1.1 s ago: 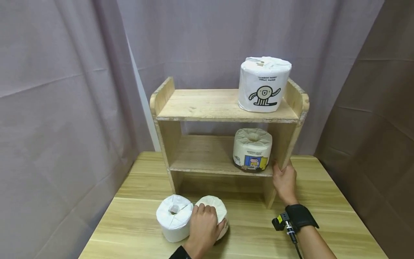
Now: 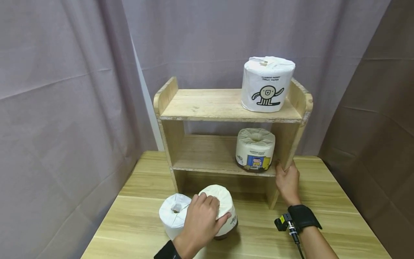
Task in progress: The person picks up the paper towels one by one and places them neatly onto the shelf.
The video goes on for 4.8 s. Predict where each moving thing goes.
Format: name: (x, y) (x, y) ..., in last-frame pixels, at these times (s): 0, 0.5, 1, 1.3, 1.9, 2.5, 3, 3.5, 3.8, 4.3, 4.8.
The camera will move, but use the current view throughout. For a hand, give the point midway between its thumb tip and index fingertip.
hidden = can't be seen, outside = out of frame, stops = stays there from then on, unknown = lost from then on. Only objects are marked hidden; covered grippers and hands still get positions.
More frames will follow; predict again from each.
cream wrapped paper roll with cartoon label: (218, 211) (216, 208) (214, 195) (210, 186) (204, 174) (202, 165) (200, 154) (200, 150) stops
left hand: (229, 211) (227, 206) (223, 193) (221, 184) (217, 171) (214, 161) (213, 149) (214, 145) stops

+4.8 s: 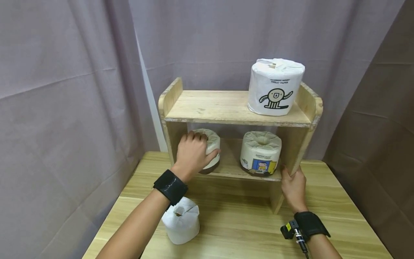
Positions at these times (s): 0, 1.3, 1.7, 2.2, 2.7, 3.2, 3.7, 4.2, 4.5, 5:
left hand: (218, 146) (206, 148) (207, 150) (210, 151) (212, 151) (216, 150) (216, 149) (218, 151) (220, 149) (209, 150)

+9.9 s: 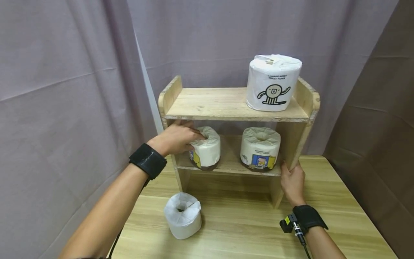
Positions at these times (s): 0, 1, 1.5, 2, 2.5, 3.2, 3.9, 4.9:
left hand: (207, 145) (210, 142) (212, 142) (212, 141) (213, 138) (212, 143) (209, 150) (205, 164)

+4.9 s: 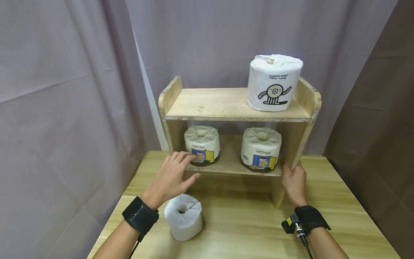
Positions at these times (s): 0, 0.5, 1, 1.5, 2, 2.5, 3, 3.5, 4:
left hand: (205, 165) (202, 172) (202, 180) (199, 182) (197, 194) (194, 202) (192, 212) (192, 220) (190, 224)

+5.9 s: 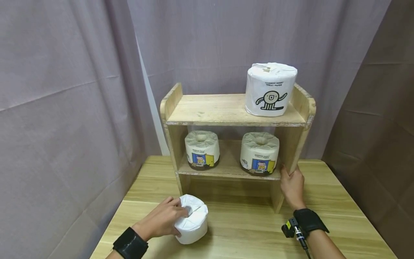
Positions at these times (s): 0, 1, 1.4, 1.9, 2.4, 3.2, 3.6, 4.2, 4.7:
plain white wrapped paper roll: (190, 219) (191, 207) (191, 202) (192, 200) (193, 195) (192, 187) (192, 182) (192, 175) (194, 170)
left hand: (191, 226) (192, 215) (191, 210) (191, 208) (192, 203) (191, 194) (192, 190) (193, 181) (197, 175)

